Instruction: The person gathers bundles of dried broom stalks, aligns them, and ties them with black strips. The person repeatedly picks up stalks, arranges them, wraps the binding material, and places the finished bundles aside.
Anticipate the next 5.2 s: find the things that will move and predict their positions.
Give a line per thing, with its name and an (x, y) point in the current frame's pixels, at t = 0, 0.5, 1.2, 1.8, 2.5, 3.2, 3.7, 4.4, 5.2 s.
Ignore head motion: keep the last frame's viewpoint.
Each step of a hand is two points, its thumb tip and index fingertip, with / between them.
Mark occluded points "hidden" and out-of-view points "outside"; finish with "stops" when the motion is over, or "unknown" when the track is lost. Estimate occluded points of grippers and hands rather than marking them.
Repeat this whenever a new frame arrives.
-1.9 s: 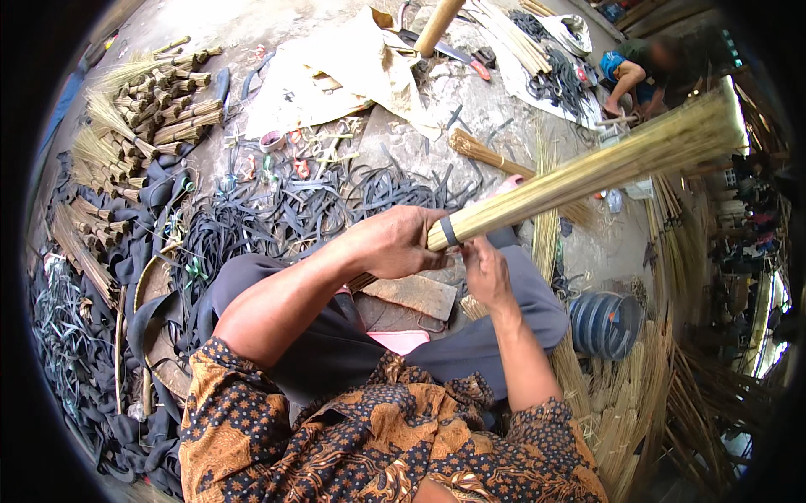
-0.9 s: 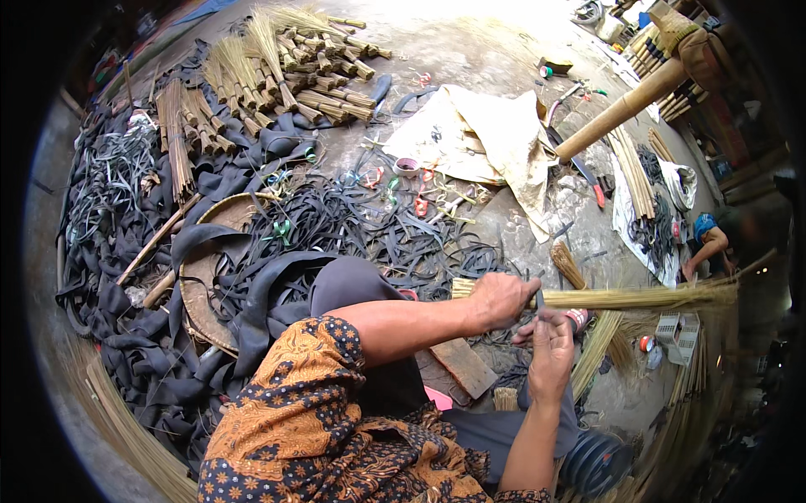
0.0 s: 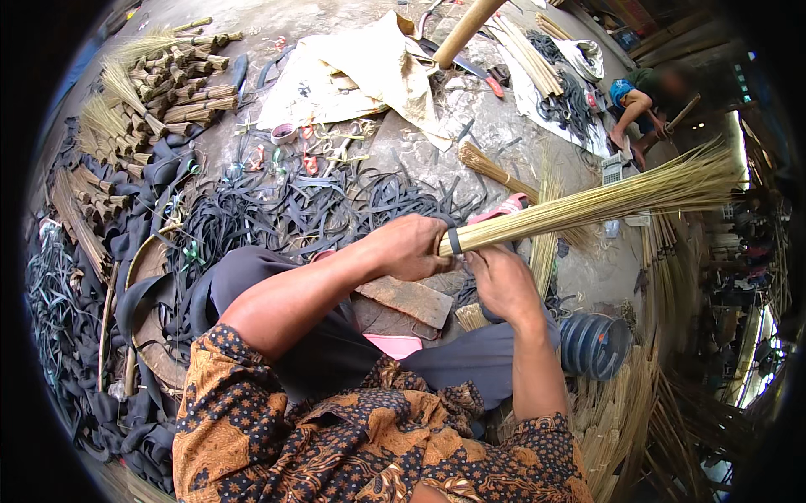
yellow-green broom stalk bundle: (560, 214) (522, 192) (557, 204) (559, 196) (580, 240) (534, 213) (530, 153) (526, 129) (460, 93)
black rubber binding strip: (455, 241) (442, 221) (459, 235) (455, 220) (464, 272) (451, 229) (466, 207) (459, 205) (442, 246)
left hand: (454, 271)/(440, 248) (428, 225)/(422, 211) (444, 264)/(443, 240) (443, 241)/(429, 218) (479, 277)/(473, 292) (444, 245)/(440, 217) (471, 214)/(460, 202) (472, 217)/(464, 195) (478, 191)/(458, 199)
right hand: (468, 251)/(470, 241) (456, 225)/(446, 223) (468, 249)/(463, 232) (462, 239)/(450, 239) (485, 260)/(480, 252) (461, 236)/(473, 237) (471, 230)/(477, 235) (468, 236)/(482, 210) (469, 277)/(464, 257)

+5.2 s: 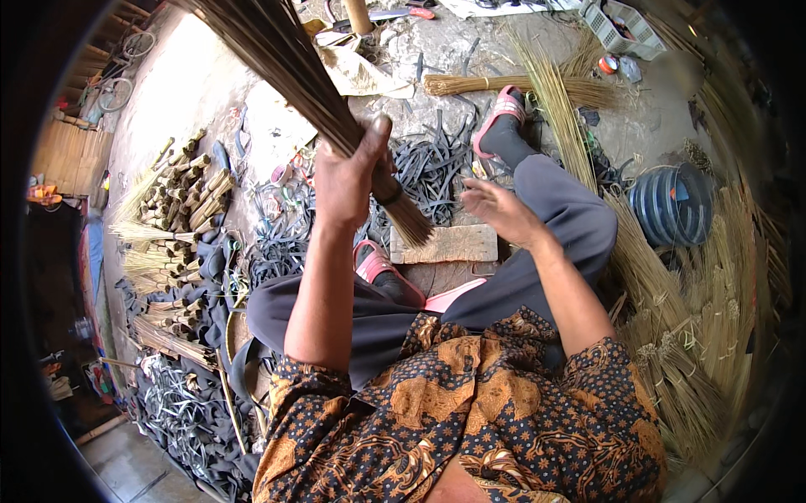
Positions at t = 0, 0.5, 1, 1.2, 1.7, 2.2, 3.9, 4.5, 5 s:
yellow-green broom stalk bundle: (296, 75) (336, 104) (75, 230) hidden hidden hidden hidden hidden hidden
brown broom stalk bundle: hidden hidden hidden hidden hidden hidden (663, 146) (448, 67) (451, 134)
left hand: (384, 128)/(378, 147) (418, 226)/(408, 211) (103, 253)/(108, 254) (182, 188)/(190, 188) (363, 130)/(360, 131) (354, 115)/(351, 119) (569, 241)/(583, 189) (322, 156)/(313, 146) (461, 207)/(455, 214)
right hand: (465, 203)/(466, 183) (496, 214)/(493, 213) (495, 217)/(494, 213) (520, 202)/(513, 196) (682, 359)/(686, 355) (630, 420)/(622, 435) (627, 151)/(644, 144) (708, 274)/(693, 262) (462, 196)/(454, 210)

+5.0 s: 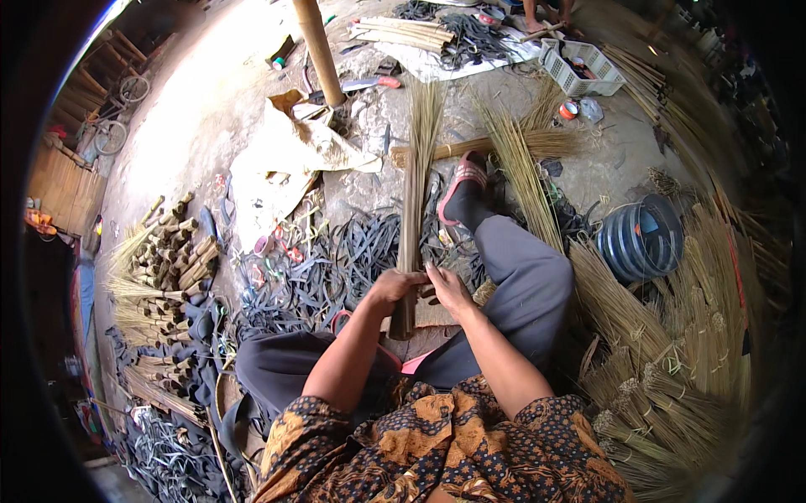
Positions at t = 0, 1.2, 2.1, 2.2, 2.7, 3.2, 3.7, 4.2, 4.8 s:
brown broom stalk bundle: (413, 207) (432, 242) (409, 185) (410, 184) (521, 177) (380, 192) (468, 171) (455, 173) (301, 175)
small handful of broom stalks: hidden (450, 255) (565, 197) (547, 203) hidden hidden hidden hidden hidden
left hand: (426, 276)/(421, 282) (432, 292)/(436, 294) (423, 268)/(419, 272) (423, 269)/(417, 273) (466, 309)/(462, 286) (415, 282)/(409, 267) (443, 290)/(433, 289) (444, 275)/(426, 262) (322, 226)/(306, 231)
right hand: (427, 265)/(422, 278) (432, 283)/(448, 282) (572, 268)/(577, 266) (565, 277)/(580, 268) (497, 163)/(483, 163) (366, 269)/(365, 259) (423, 208)/(419, 185) (409, 185)/(402, 189) (456, 253)/(457, 257)

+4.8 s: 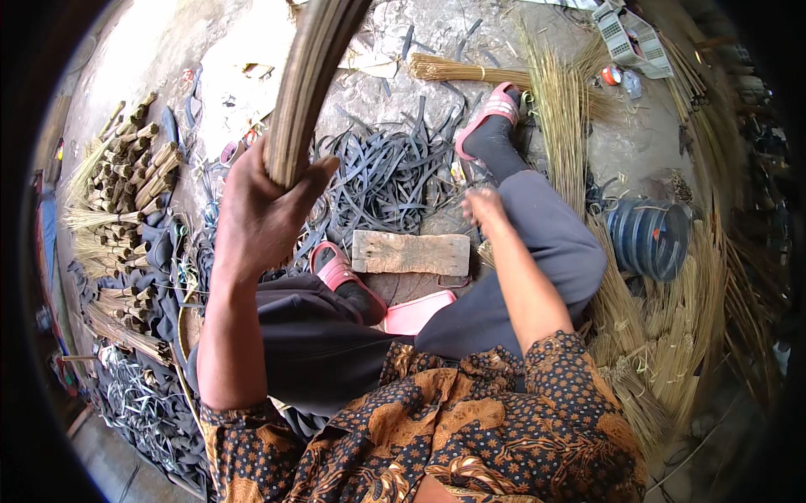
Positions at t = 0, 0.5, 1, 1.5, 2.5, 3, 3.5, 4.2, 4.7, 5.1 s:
brown broom stalk bundle: (306, 82) (251, 77) (273, 91) (290, 107) (275, 97) (263, 94) (248, 110) (285, 97) (433, 73) (473, 90)
black rubber binding strip: hidden hidden hidden hidden hidden hidden hidden (411, 209) (369, 186) (359, 169)
thin dark strip scrap: hidden (475, 176) (468, 181) (526, 179) hidden hidden hidden hidden hidden hidden
left hand: (333, 167)/(303, 170) (291, 167)/(265, 187) (295, 166)/(270, 167) (297, 172)/(274, 164) (289, 161)/(270, 157) (280, 166)/(261, 160) (264, 171)/(248, 162) (273, 181)/(251, 176) (339, 180)/(316, 166) (355, 186)/(338, 149)
right hand: (465, 191)/(464, 196) (477, 180)/(486, 170) (464, 184)/(466, 181) (549, 157)/(542, 151) (565, 156)/(529, 115) unknown

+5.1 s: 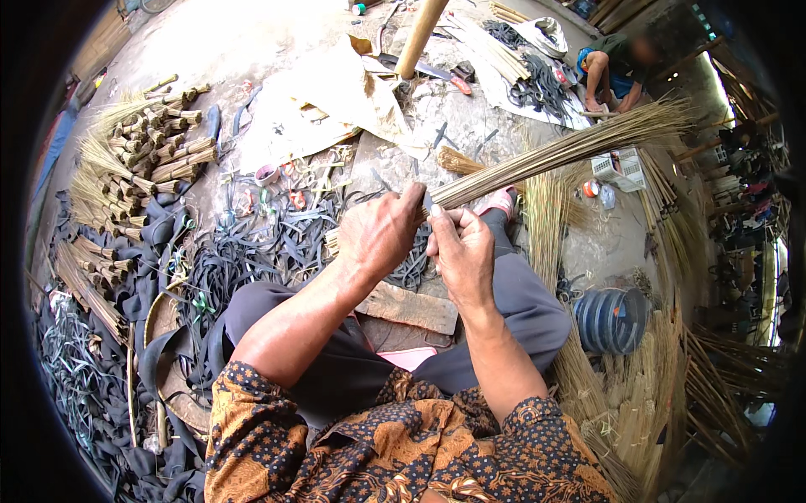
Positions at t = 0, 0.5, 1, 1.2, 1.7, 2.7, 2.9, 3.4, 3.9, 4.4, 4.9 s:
brown broom stalk bundle: (510, 171) (538, 194) (532, 211) (527, 213) (507, 180) (512, 174) (523, 159) (537, 201) (515, 221) (513, 151) (491, 126)
black rubber binding strip: (427, 202) (445, 245) (440, 246) (430, 230) (430, 231) (443, 239) (451, 245) (444, 245) (441, 237) (445, 220) (437, 201)
left hand: (416, 216)/(413, 186) (452, 276)/(447, 257) (434, 261)/(419, 246) (424, 251)/(421, 239) (414, 231)/(416, 211) (440, 234)/(418, 230) (450, 228)/(441, 245) (448, 260)/(430, 246) (442, 255)/(429, 242) (455, 225)/(453, 220) (441, 204)/(441, 206)
right hand: (435, 213)/(430, 226) (466, 261)/(463, 266) (459, 254)/(461, 246) (433, 223)/(437, 238) (439, 254)/(432, 256) (467, 275)/(460, 289) (478, 294)/(469, 302) (481, 260)/(479, 245) (446, 247)/(454, 245) (459, 237)/(463, 236) (449, 221)/(462, 212)

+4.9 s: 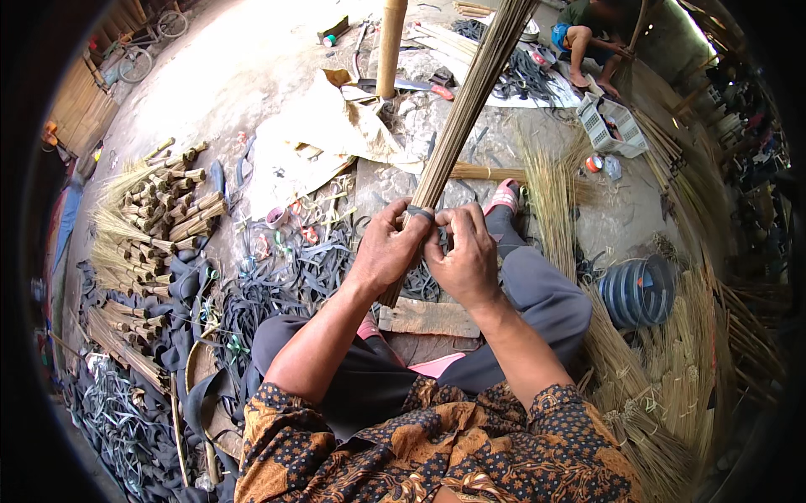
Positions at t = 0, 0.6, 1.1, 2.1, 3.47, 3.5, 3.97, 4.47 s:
brown broom stalk bundle: (456, 130) (427, 112) (411, 162) (375, 118) hidden hidden hidden hidden
black rubber binding strip: (421, 213) (430, 207) (463, 292) hidden hidden hidden hidden hidden
loose greenish broom stalks: (554, 214) (554, 214) (554, 214) (554, 214) (554, 214) (554, 214) (554, 214) (577, 228)
left hand: (425, 215)/(428, 216) (446, 209)/(432, 184) (462, 174)/(464, 185) (419, 275)/(406, 267) (277, 222)/(273, 227) (276, 224)/(272, 228) (274, 235)/(268, 241) (277, 239)/(270, 244)
right hand: (436, 229)/(444, 218) (423, 273)/(427, 236) (458, 341)/(458, 334) (475, 298)/(473, 297) (561, 307)/(581, 308) (558, 306)/(582, 306) (531, 293)/(567, 287) (546, 297)/(560, 290)

